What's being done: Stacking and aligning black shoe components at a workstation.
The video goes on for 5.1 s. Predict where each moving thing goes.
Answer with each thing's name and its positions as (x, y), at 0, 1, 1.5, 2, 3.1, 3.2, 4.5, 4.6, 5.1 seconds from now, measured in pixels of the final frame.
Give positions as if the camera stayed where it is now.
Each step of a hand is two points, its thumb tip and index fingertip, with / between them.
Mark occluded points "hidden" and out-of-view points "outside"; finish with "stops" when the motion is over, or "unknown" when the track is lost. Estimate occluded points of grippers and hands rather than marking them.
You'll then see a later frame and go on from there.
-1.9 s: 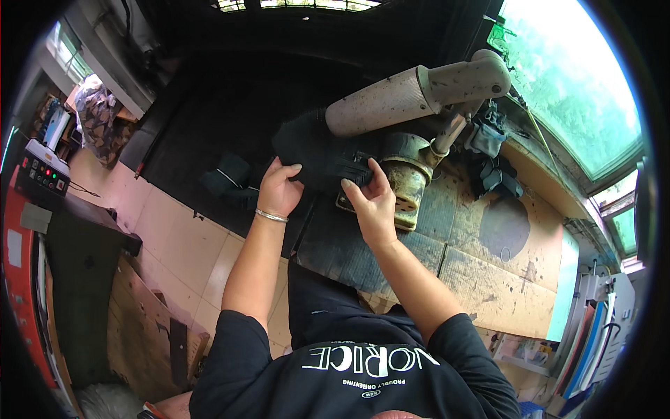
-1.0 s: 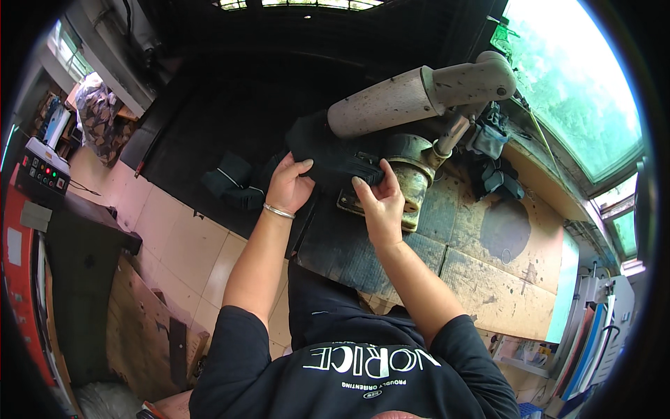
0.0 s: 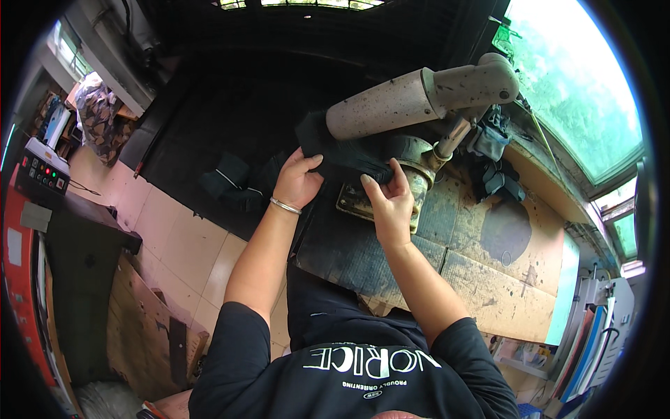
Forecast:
stack of black shoe pieces: (339, 152) (340, 144) (347, 159) (339, 141) (359, 252) (362, 253) (405, 257) (406, 252) (404, 262)
left hand: (318, 158)/(325, 135) (318, 143)/(327, 122) (322, 164)/(332, 142) (322, 135)/(330, 115) (354, 252)/(359, 227) (358, 252)/(362, 227) (380, 265)/(397, 241) (380, 261)/(394, 235) (383, 269)/(405, 246)
right hand: (366, 178)/(389, 161) (368, 167)/(391, 151) (371, 189)/(395, 171) (368, 158)/(393, 145) (356, 277)/(372, 248) (356, 278)/(374, 251) (414, 277)/(420, 240) (412, 271)/(420, 235) (409, 276)/(414, 243)

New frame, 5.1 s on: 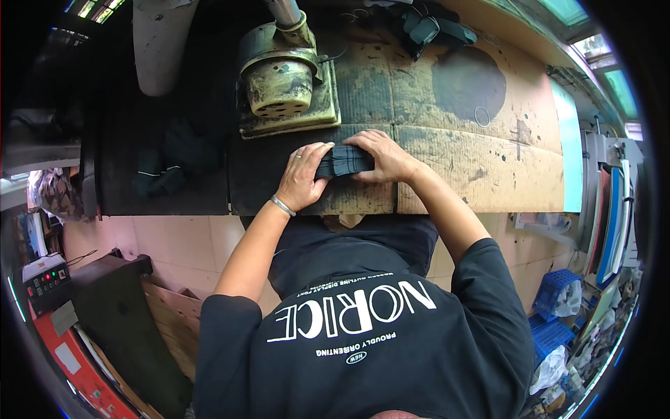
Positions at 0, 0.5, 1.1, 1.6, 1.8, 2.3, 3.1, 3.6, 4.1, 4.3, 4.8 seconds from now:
stack of black shoe pieces: (343, 161) (341, 132) (338, 131) (332, 139) (337, 145) (332, 157) (285, 167) (241, 170) (171, 98) (168, 84) (167, 78)
left hand: (325, 178)/(332, 144) (331, 156)/(314, 126) (331, 154)/(307, 127) (311, 164)/(285, 154) (342, 171)/(339, 158) (350, 173)/(355, 163) (309, 197)/(315, 176) (259, 176)/(260, 160) (194, 104)/(188, 88) (195, 89)/(188, 74) (199, 87)/(189, 67)
right hand: (359, 175)/(347, 136) (361, 145)/(359, 102) (362, 145)/(358, 101) (362, 152)/(364, 123) (358, 161)/(362, 144) (347, 162)/(354, 137) (296, 185)/(295, 150) (306, 155)/(306, 143) (330, 180)/(321, 173) stops

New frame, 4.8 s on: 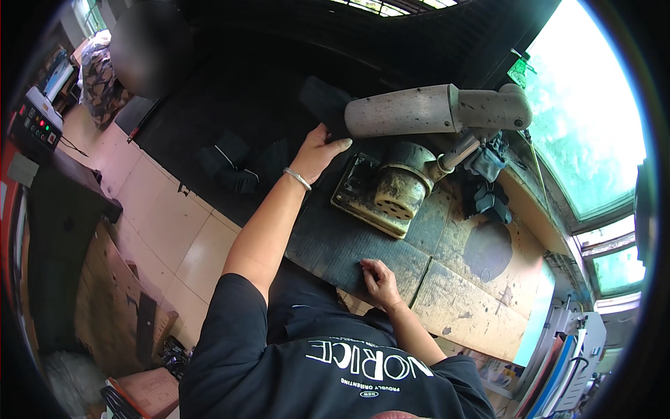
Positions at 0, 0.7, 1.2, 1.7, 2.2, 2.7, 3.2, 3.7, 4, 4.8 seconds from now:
stack of black shoe pieces: (331, 111) (329, 124) (335, 111) (344, 123) (354, 143) (361, 152) (356, 146) (339, 123) (334, 112) (352, 141)
left hand: (351, 144)/(349, 120) (343, 158)/(344, 137) (359, 143)/(341, 126) (361, 157)/(353, 146) (363, 171)/(361, 158) (362, 180)/(365, 161) (357, 177)/(360, 156) (357, 154)/(355, 137) (353, 144)/(353, 124) (357, 173)/(360, 157)

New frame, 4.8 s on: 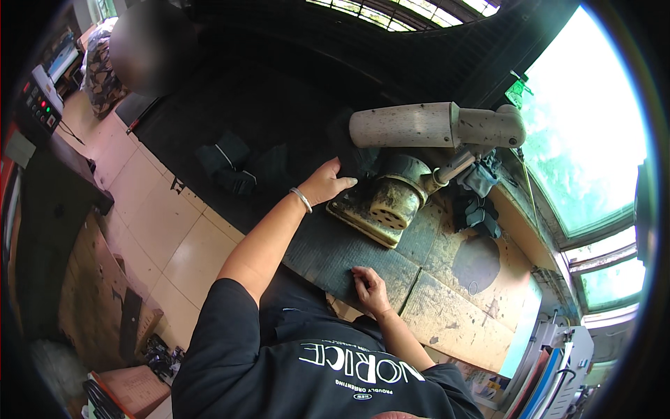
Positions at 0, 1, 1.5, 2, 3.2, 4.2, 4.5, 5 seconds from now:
stack of black shoe pieces: (352, 150) (347, 148) (332, 126) (336, 139) (347, 152) (338, 142) (350, 158) (353, 220)
left hand: (355, 182)/(358, 166) (350, 180)/(354, 161) (349, 159)/(350, 138) (349, 173)/(353, 154) (347, 186)/(353, 167) (344, 178)/(350, 161) (345, 190)/(353, 170) (333, 259)/(350, 242)
right hand: (358, 280)/(355, 271) (359, 279)/(355, 270) (359, 280)/(355, 271) (359, 280)/(355, 271) (359, 280)/(355, 271) (358, 279)/(355, 270) (358, 280)/(355, 271) (389, 239)/(356, 229)

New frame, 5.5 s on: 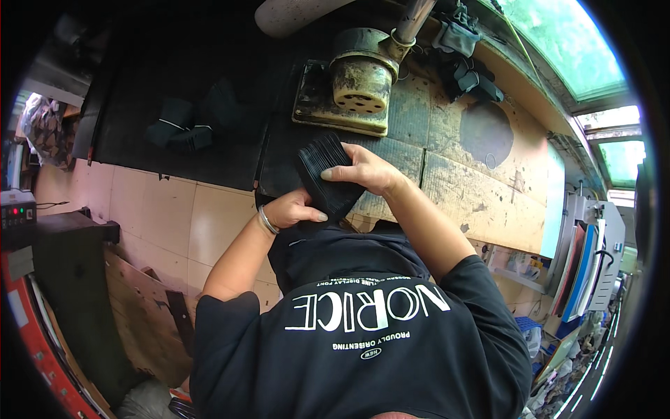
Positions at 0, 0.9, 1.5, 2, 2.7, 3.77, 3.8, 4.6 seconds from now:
stack of black shoe pieces: (331, 176) (333, 167) (233, 53) (242, 45) (278, 59) (237, 46) (237, 46) (280, 66)
left hand: (321, 219)/(339, 185) (330, 197)/(343, 173) (251, 69)/(258, 62) (268, 63)/(273, 52) (295, 77)/(301, 67) (268, 67)/(271, 50) (267, 67)/(270, 50) (297, 90)/(302, 74)
right hand: (326, 174)/(316, 160) (338, 134)/(322, 127) (358, 181)/(353, 174) (358, 178)/(353, 171) unknown

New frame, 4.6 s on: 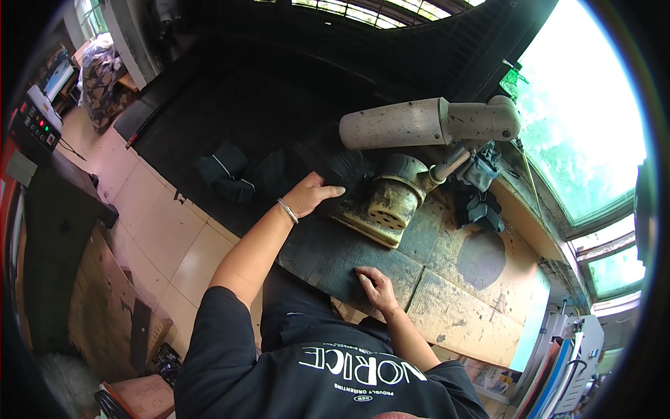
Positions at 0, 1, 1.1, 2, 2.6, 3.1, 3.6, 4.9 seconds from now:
stack of black shoe pieces: (335, 166) (311, 142) (308, 138) (321, 158) (332, 171) (308, 137) (323, 157) (305, 138)
left hand: (341, 192)/(349, 179) (328, 171)/(334, 163) (325, 170)/(330, 154) (330, 190)/(339, 178) (333, 197)/(342, 189) (323, 168)/(330, 154) (331, 187)/(340, 175) (318, 172)/(325, 157)

